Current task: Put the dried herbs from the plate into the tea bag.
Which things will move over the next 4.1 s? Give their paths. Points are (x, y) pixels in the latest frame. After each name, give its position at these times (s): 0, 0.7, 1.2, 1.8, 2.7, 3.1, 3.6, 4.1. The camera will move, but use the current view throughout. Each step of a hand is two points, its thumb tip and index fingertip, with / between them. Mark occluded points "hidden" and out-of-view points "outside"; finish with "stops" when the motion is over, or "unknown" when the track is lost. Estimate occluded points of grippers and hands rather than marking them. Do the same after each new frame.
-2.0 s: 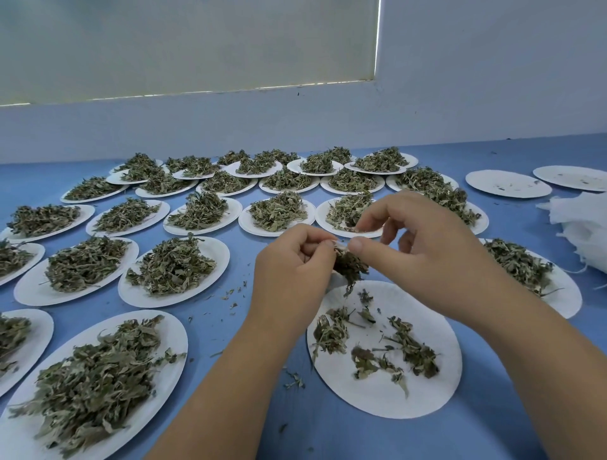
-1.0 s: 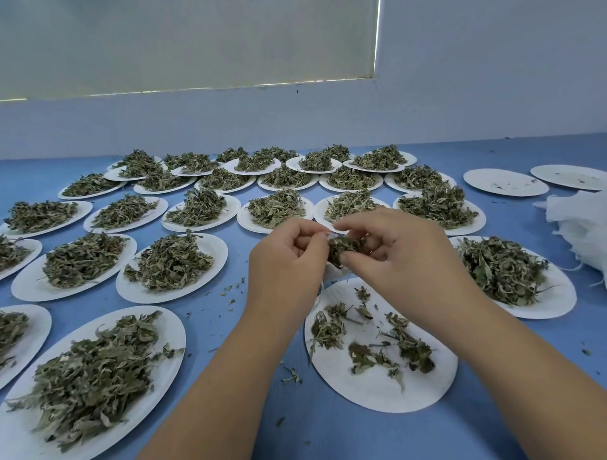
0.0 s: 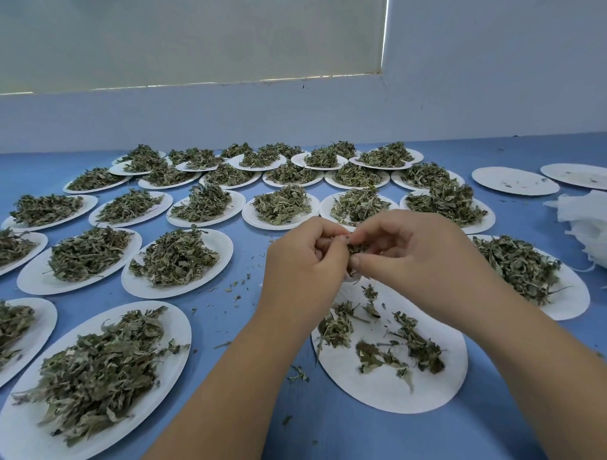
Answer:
white tea bag: (351, 273) (351, 272) (352, 271) (348, 270) (346, 264) (348, 267) (348, 256) (346, 255)
left hand: (340, 239)/(355, 239) (338, 236)/(354, 238) (340, 234)/(352, 237) (337, 232)/(349, 233) (337, 230)/(353, 234) (344, 230)/(355, 233) (331, 219)/(342, 223) (327, 220)/(341, 223)
right hand: (349, 259)/(345, 245) (369, 256)/(338, 240) (359, 253)/(341, 244) (347, 252)/(337, 251) (338, 245)/(329, 249) (343, 249)/(340, 248) (418, 357)/(374, 290) (373, 336)/(359, 296)

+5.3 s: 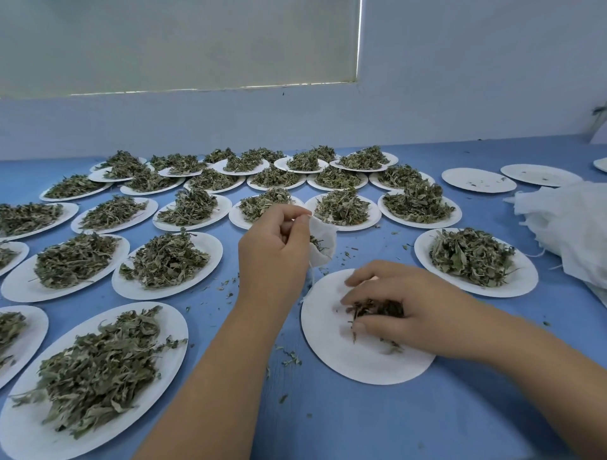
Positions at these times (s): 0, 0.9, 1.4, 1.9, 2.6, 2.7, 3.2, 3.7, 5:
white tea bag: (322, 243) (324, 245) (326, 248) (336, 250) (335, 262) stops
bunch of dried herb leaves: (376, 311) (367, 315) (364, 323) (367, 266) (349, 241) (347, 244) (341, 246) (340, 246) (347, 247)
left hand: (302, 214)/(314, 215) (305, 215)/(318, 215) (305, 218)/(318, 218) (320, 227)/(330, 225) (326, 230)/(339, 229) (328, 230)/(340, 228) (331, 233)/(344, 232) (326, 230)/(341, 228) (332, 228)/(341, 231)
right hand: (350, 322)/(337, 303) (345, 320)/(348, 304) (350, 306)/(347, 313) (346, 258)/(352, 268) (331, 238)/(343, 244) (336, 240)/(346, 252) (345, 247)/(352, 260) (342, 249)/(348, 256) (341, 257)/(329, 237)

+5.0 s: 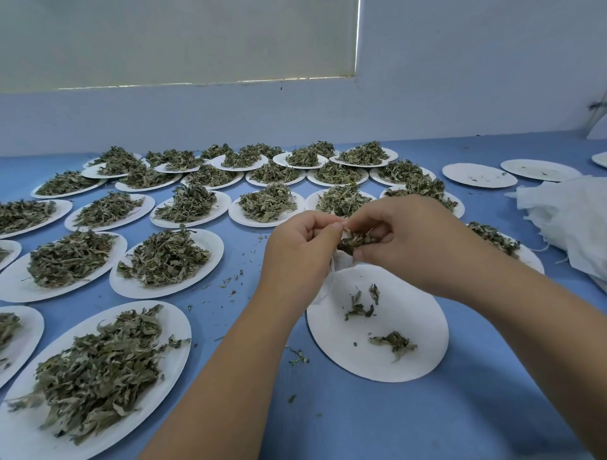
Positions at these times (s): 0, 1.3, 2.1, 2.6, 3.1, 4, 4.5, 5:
white tea bag: (340, 258) (338, 256) (338, 246) (339, 249) (334, 244) stops
bunch of dried herb leaves: (355, 242) (340, 241) hidden hidden (335, 238) stops
left hand: (339, 224)/(348, 226) (335, 220)/(345, 224) (331, 219)/(339, 220) (329, 217)/(340, 220) (317, 211)/(329, 215) stops
right hand: (348, 253)/(336, 233) (336, 236)/(339, 246) (331, 247)/(335, 242) (325, 229)/(338, 239) (346, 332)/(330, 294) (392, 345)/(354, 310) (373, 324)/(347, 323) (378, 316)/(366, 325)

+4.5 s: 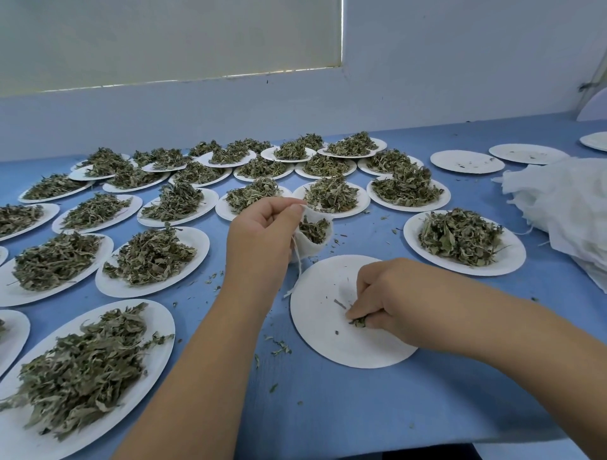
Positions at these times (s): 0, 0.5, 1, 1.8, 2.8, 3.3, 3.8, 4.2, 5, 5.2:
white tea bag: (314, 234) (313, 234) (318, 240) (315, 242) (315, 244) (328, 238) (324, 240) (326, 238) (345, 258) (347, 260)
left hand: (295, 204)/(310, 207) (294, 205)/(306, 207) (303, 208)/(315, 209) (301, 211)/(313, 210) (304, 209)/(317, 209) (317, 218)/(332, 217) (312, 215)/(328, 217) (312, 216)/(325, 216) (334, 231)/(350, 231) (335, 228)/(350, 229)
right hand: (355, 312)/(330, 312) (359, 304)/(347, 313) (322, 219)/(317, 218) (317, 223)/(306, 213) (306, 229)/(318, 221) (308, 235)/(321, 223) (323, 243)/(299, 218) (335, 232)/(314, 220) (330, 237)/(327, 239) (334, 235)/(332, 239)

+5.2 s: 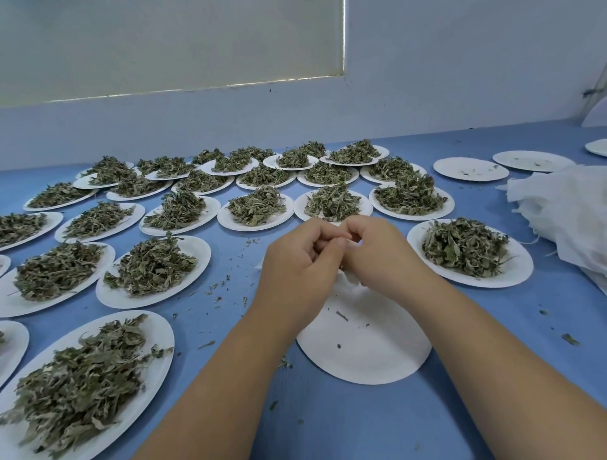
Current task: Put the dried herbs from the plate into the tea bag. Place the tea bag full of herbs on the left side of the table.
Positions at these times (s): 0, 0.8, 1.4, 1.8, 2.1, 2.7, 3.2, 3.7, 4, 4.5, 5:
white tea bag: (349, 271) (342, 246) (358, 206) (371, 187) (349, 185) hidden outside outside outside hidden hidden
left hand: (336, 239)/(352, 240) (314, 218)/(328, 215) (344, 249)/(329, 208) (303, 224)/(300, 237) (277, 227)/(293, 236) outside outside outside outside (45, 275)/(48, 266) (306, 273)/(306, 262)
right hand: (336, 245)/(334, 250) (327, 227)/(317, 231) (360, 197)/(344, 205) (310, 237)/(305, 219) (291, 242)/(290, 223) outside outside outside outside (52, 267)/(27, 254) (376, 262)/(375, 256)

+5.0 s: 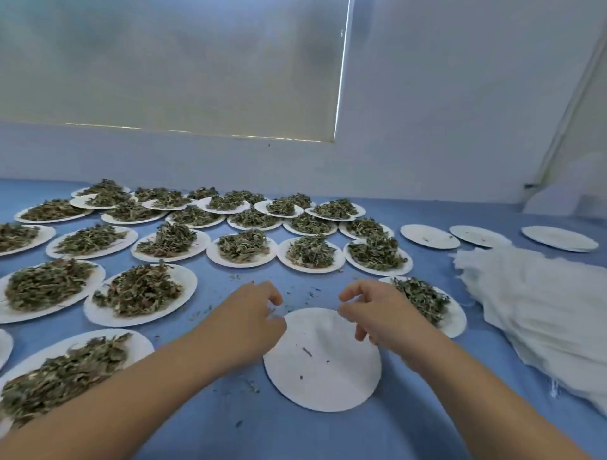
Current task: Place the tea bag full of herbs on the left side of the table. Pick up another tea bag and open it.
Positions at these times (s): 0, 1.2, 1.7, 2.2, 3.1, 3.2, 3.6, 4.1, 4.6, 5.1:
white paper plate: (322, 359) (430, 203) (425, 228) (428, 236) (428, 236) (428, 236) (428, 236) (428, 236) (428, 236) hidden
white tea bag: hidden hidden hidden hidden (535, 281) (534, 281) (522, 275) (539, 251) (529, 227) (437, 218)
paper plate heaped with dried herbs: (422, 305) (422, 305) (422, 305) (422, 305) (422, 305) (422, 305) (422, 305) (419, 306) (404, 302) (353, 334)
left hand: (282, 311)/(284, 302) (339, 251)/(349, 245) (354, 265)/(367, 259) (358, 272)/(368, 268) (356, 279)/(364, 279) (357, 280)/(361, 289) (363, 294)/(359, 298) (376, 296)/(361, 292) (356, 294)/(352, 296) (298, 320)/(293, 314)
right hand: (341, 308)/(341, 303) (461, 221)/(462, 218) (448, 223)/(440, 233) (465, 218)/(463, 222) (498, 281)/(500, 294) (503, 284)/(504, 298) (503, 250)/(525, 264) (556, 229)/(550, 228) (560, 186)/(552, 189) (458, 188)/(453, 192)

